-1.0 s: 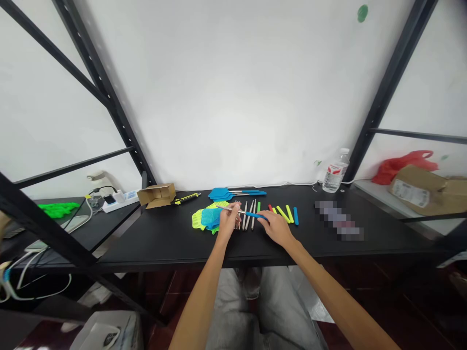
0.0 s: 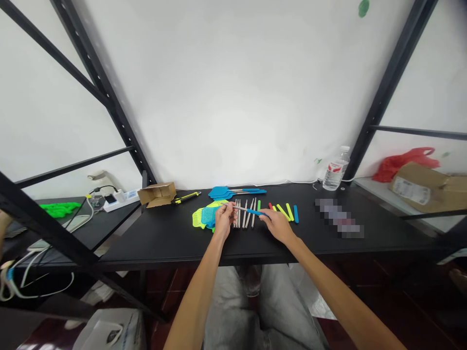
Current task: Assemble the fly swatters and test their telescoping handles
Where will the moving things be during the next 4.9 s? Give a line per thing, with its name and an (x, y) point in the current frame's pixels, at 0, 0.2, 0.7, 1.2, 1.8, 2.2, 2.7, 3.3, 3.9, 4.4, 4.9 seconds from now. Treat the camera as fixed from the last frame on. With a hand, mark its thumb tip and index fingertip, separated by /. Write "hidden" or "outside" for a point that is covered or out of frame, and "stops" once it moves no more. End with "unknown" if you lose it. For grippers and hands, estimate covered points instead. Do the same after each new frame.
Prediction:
telescoping metal rod: (239, 207) (238, 208) (239, 205) (243, 206) (247, 206) stops
blue swatter head: (209, 215) (209, 215) (209, 215) (209, 215) (209, 215) (215, 212) (218, 199) (225, 189) (224, 194) stops
left hand: (233, 203)/(236, 205) (234, 203)/(236, 206) (230, 201)/(232, 203) (234, 202)/(235, 205) (233, 210)/(231, 207) (220, 221)/(211, 217) (211, 207)/(211, 207) (226, 199)/(217, 202) (232, 200)/(211, 196) stops
right hand: (261, 215)/(257, 213) (262, 214)/(257, 216) (262, 213)/(258, 209) (268, 207)/(264, 216) (259, 216)/(259, 215) stops

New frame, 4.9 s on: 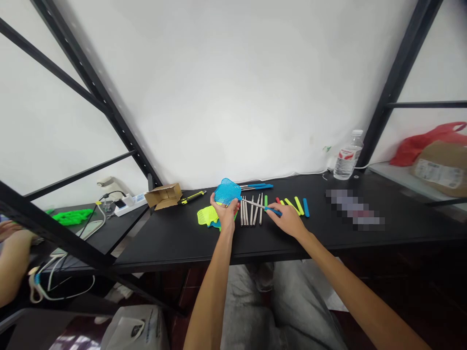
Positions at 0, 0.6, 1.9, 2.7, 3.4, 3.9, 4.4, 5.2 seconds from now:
blue handle grip: (274, 211) (275, 211) (267, 206) (269, 201) (273, 198) (250, 178) (250, 180) (252, 182)
telescoping metal rod: (255, 204) (256, 204) (249, 201) (249, 197) (252, 195) (236, 181) (236, 182) (234, 184)
blue swatter head: (228, 192) (231, 191) (223, 191) (219, 193) (223, 192) (217, 183) (217, 188) (216, 188)
left hand: (238, 197)/(217, 192) (241, 198)/(220, 191) (233, 197)/(210, 194) (228, 197)/(209, 196) (221, 196)/(210, 195) (215, 188)/(207, 185) (218, 186)/(212, 185) (221, 219)/(214, 212)
right hand: (269, 210)/(267, 208) (269, 208)/(267, 212) (273, 206)/(273, 216) (276, 202)/(273, 198) (283, 198)/(281, 192) (284, 197)/(279, 194) (284, 198)/(279, 195) (281, 208)/(278, 204)

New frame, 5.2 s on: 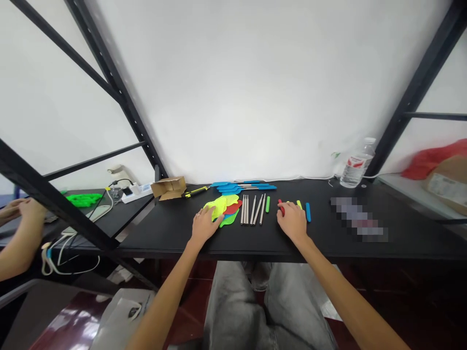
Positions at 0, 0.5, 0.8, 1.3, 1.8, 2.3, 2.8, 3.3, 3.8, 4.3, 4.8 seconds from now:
yellow handle grip: hidden hidden hidden hidden (291, 205) (286, 199) (272, 203) (272, 203) (278, 202) (277, 204) (272, 204)
telescoping metal rod: hidden hidden hidden (264, 203) (254, 175) (231, 188) (240, 193) (243, 194) (253, 193) stops
left hand: (222, 216)/(216, 208) (227, 214)/(222, 207) (263, 217)/(258, 213) (260, 211)/(257, 215) (249, 187)/(245, 184) (246, 189)/(243, 187) (255, 196)/(252, 195) (259, 198)/(255, 198) (249, 190)/(250, 191) (251, 191)/(251, 192) (254, 193)/(256, 194)
right hand: (282, 210)/(280, 206) (281, 210)/(279, 206) (292, 209)/(289, 203) (294, 210)/(288, 205) (292, 210)/(290, 202) (292, 202)/(287, 196) (281, 202)/(274, 201) (279, 204)/(274, 202) (280, 203)/(276, 201) (278, 204)/(275, 202) (276, 206)/(270, 206)

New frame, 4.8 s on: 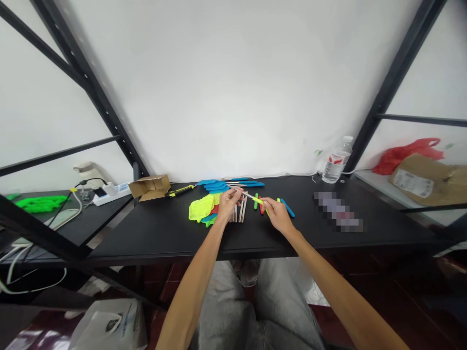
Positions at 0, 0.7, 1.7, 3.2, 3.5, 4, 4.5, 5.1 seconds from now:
yellow swatter head: (201, 207) (206, 202) (215, 182) (221, 181) (224, 182) (216, 182) (218, 184) (209, 186)
left hand: (242, 191)/(244, 191) (204, 216)/(198, 214) (220, 190)/(215, 193) (229, 192)/(226, 204) (232, 192)/(232, 204) (225, 188)/(225, 198) (229, 190)/(229, 197) (219, 189)/(220, 199)

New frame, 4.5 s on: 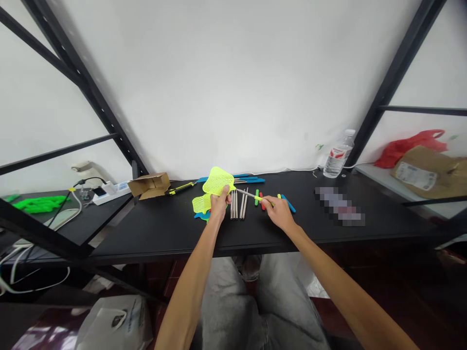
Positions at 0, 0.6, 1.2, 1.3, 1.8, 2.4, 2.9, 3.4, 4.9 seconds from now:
yellow handle grip: (262, 199) (258, 199) (249, 176) (246, 174) (248, 181) stops
telescoping metal rod: (245, 193) (237, 193) (233, 176) (231, 176) (232, 181) stops
yellow handle grip: hidden hidden (264, 208) (264, 208) (264, 208) (266, 209) (263, 198) (263, 196) (259, 203)
telescoping metal rod: hidden hidden (240, 204) (240, 204) (240, 204) (240, 204) (242, 198) (245, 193) (228, 193)
left hand: (230, 186)/(229, 193) (220, 185)/(221, 196) (231, 191)/(234, 195) (231, 191)/(234, 196) (231, 191)/(235, 198) (245, 202)/(241, 208) (246, 208)/(241, 209) (243, 203)/(240, 206) (243, 194)/(241, 197)
right hand: (263, 199)/(260, 205) (261, 201)/(257, 198) (252, 176)/(249, 175) (249, 174)/(247, 174) (252, 176)/(251, 174) (268, 207)/(270, 206) (268, 199)/(267, 198) (267, 201)/(265, 200) (262, 204)/(257, 201)

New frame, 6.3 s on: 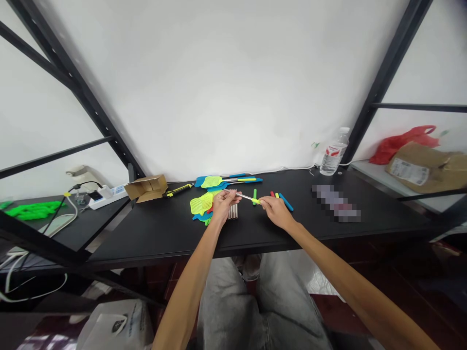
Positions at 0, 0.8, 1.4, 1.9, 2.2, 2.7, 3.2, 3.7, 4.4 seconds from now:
yellow swatter head: (202, 203) (214, 196) (210, 186) (210, 188) (211, 187) (213, 188) (208, 191) (211, 192) (213, 192)
left hand: (236, 191)/(236, 193) (210, 205)/(206, 205) (212, 192)/(207, 192) (213, 195)/(208, 193) (215, 195)/(210, 190) (218, 197)/(215, 190) (219, 191)/(222, 194) (223, 194)/(228, 204) (225, 194)/(230, 205)

